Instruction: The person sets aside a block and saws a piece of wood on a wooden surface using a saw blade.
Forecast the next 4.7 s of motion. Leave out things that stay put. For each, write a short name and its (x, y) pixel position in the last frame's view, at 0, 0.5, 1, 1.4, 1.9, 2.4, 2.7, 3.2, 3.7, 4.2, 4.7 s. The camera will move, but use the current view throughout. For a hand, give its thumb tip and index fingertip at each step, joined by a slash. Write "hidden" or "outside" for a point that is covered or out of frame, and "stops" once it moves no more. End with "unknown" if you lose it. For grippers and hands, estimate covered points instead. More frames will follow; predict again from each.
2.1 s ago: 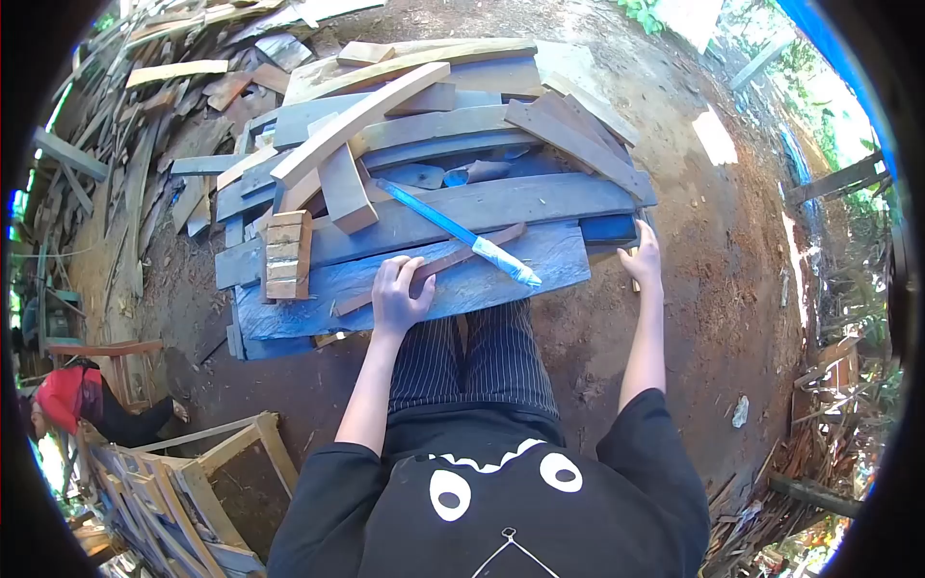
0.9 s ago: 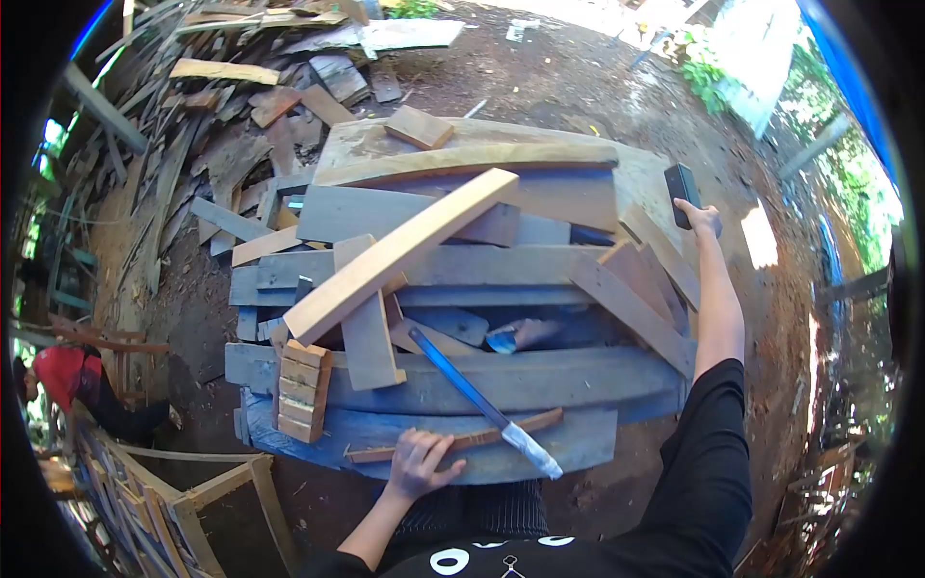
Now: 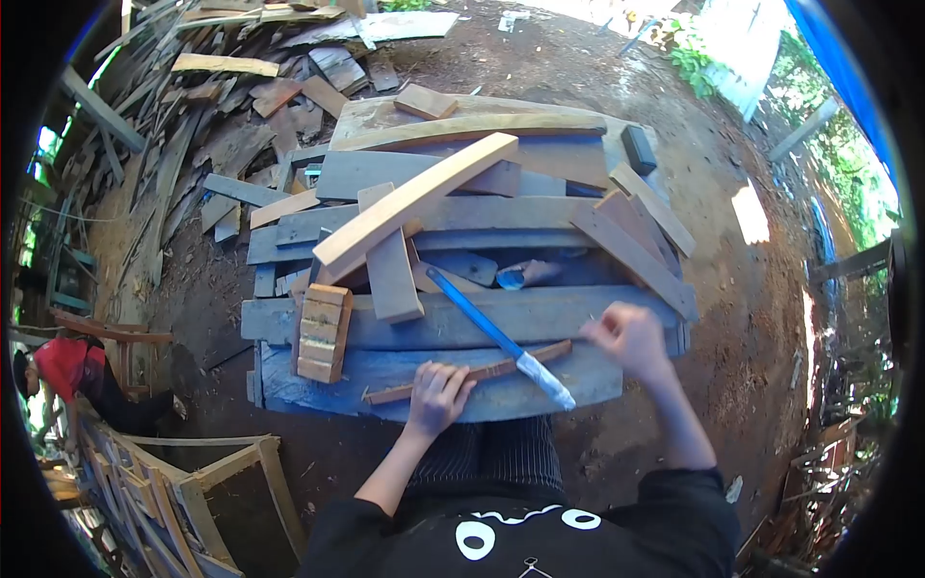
saw blade with wrapped handle: (499, 337) (497, 335) (531, 373) (519, 384) (520, 389) (515, 378) (519, 387) (510, 351) (507, 351) (513, 367) (516, 376)
thin brown wooden stick: (470, 374) (469, 381) (488, 384) stops
left hand: (471, 383)/(466, 370) (469, 393)/(467, 386) (494, 392)/(491, 381) stops
right hand: (585, 335)/(609, 331) (517, 401)/(538, 395) (547, 449)/(553, 437) (534, 454)/(539, 451) (533, 460)/(539, 462) (528, 449)/(534, 449) (533, 459)/(539, 456) (522, 428)/(528, 427) (525, 428)/(530, 428) (530, 439)/(535, 440) (530, 447)/(534, 449)

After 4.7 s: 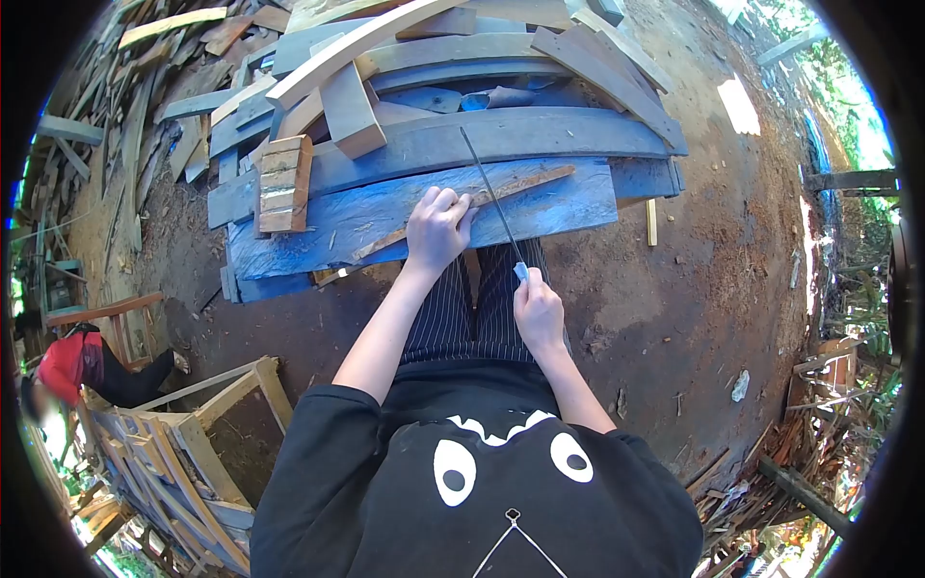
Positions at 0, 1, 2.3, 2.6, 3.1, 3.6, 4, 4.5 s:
saw blade with wrapped handle: (496, 202) (498, 208) (489, 188) (503, 219) (508, 229) (506, 226) (506, 225) (501, 216)
right hand: (523, 280)/(528, 282) (527, 287)/(531, 286) (517, 267)/(523, 265) (530, 298)/(534, 295) (534, 302)/(538, 299) (533, 306)/(537, 299) (532, 300)/(536, 298) (530, 296)/(535, 294)

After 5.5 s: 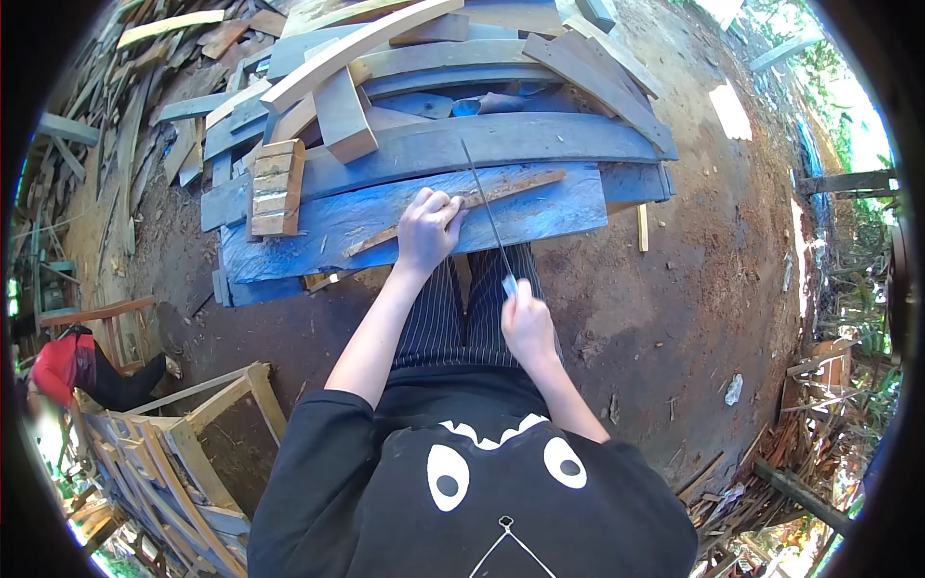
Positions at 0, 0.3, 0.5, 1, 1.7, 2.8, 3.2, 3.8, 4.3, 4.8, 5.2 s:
saw blade with wrapped handle: (488, 215) (486, 207) (495, 233) (499, 239) (477, 185) (474, 177) (494, 228) (494, 245) (587, 216) (499, 245) (501, 253)
right hand: (510, 296)/(517, 291) (508, 287)/(514, 287) (516, 313)/(522, 312) (518, 320)/(525, 318) (501, 266)/(509, 266) (498, 251)/(506, 251) (513, 308)/(520, 306) (504, 313)/(511, 313) (579, 311)/(573, 313) (528, 321)/(532, 317) (528, 332)/(532, 330)

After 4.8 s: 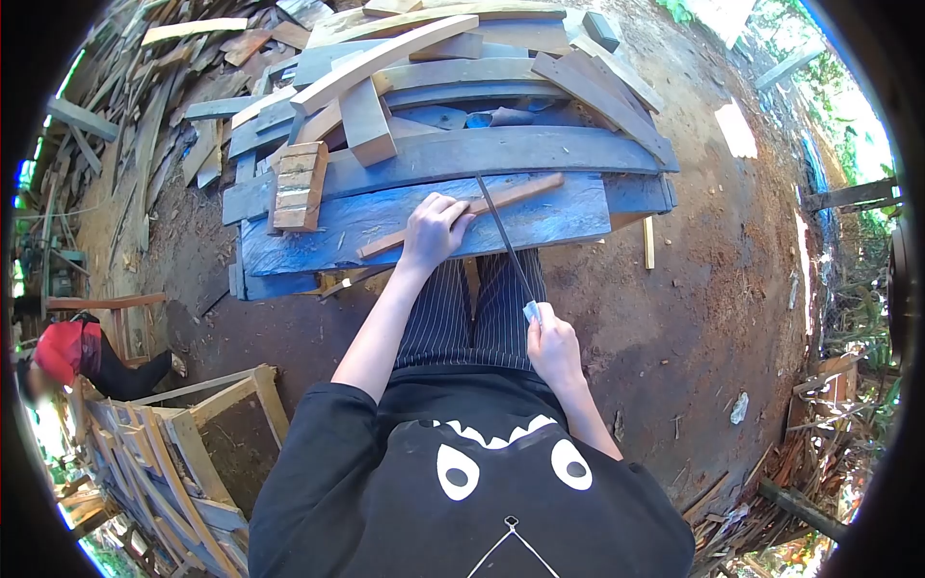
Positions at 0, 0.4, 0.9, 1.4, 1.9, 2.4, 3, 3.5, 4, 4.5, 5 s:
saw blade with wrapped handle: (507, 246) (509, 254) (509, 255) (508, 259) (510, 260) (510, 261) (503, 242) (502, 243) (498, 230) (491, 213) (487, 199)
right hand: (534, 318)/(537, 315) (533, 329)/(537, 328) (533, 331)/(534, 325) (530, 335)/(533, 328) (529, 333)/(532, 326) (529, 332)/(532, 325) (521, 312)/(526, 307) (521, 314)/(525, 309) (518, 302)/(523, 296) (512, 284)/(516, 278) (507, 273)/(509, 269)

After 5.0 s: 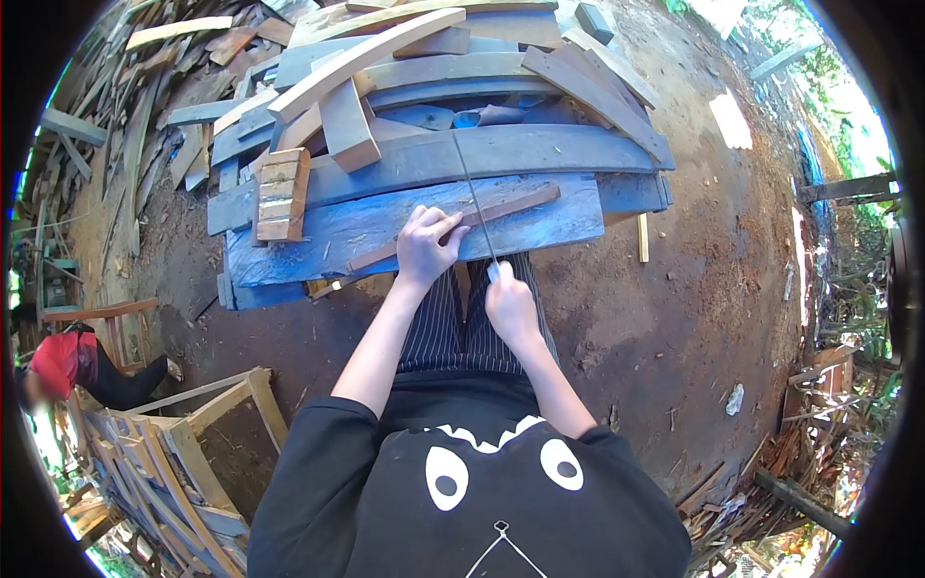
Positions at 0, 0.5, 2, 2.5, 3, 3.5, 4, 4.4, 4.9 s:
saw blade with wrapped handle: (476, 204) (474, 199) (475, 199) (477, 204) (477, 209) (480, 212) (478, 208) (495, 258) (498, 263)
right hand: (497, 280)/(500, 275) (494, 275)/(499, 272) (493, 273)/(499, 271) (495, 281)/(501, 278) (496, 283)/(501, 281) (495, 287)/(502, 285) (496, 284)/(501, 282) (508, 334)/(513, 330) (512, 338)/(516, 334)

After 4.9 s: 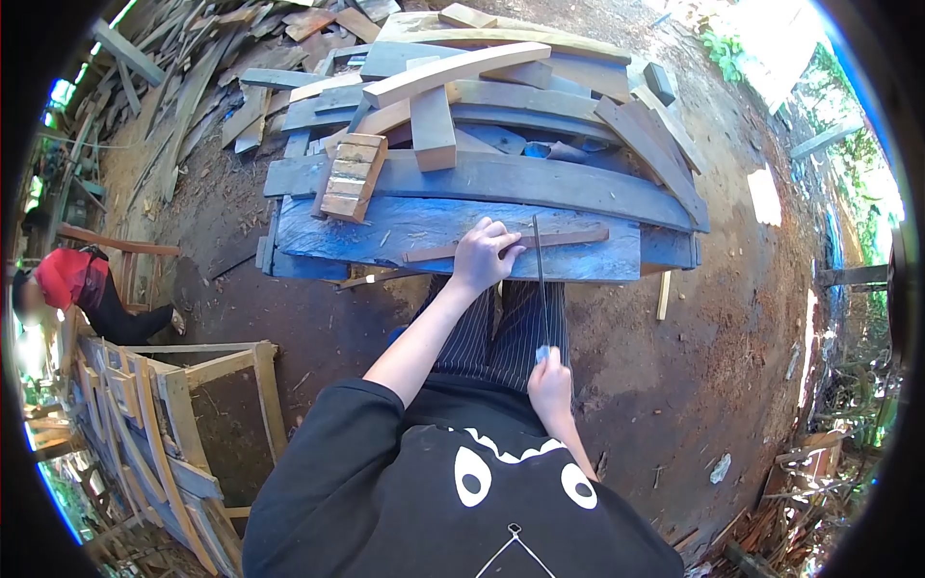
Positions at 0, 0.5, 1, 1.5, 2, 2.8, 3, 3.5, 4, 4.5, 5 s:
saw blade with wrapped handle: (542, 286) (539, 285) (544, 285) (534, 217) (535, 230) (581, 237) (551, 253) (541, 260) (542, 265) stops
right hand: (541, 358)/(545, 355) (539, 360)/(543, 356) (551, 358)/(555, 358) (535, 281)/(538, 283) (537, 302)/(536, 305) (565, 316)/(563, 317) (552, 326)/(553, 331) (546, 330)/(547, 336) (548, 336)/(552, 342) stops

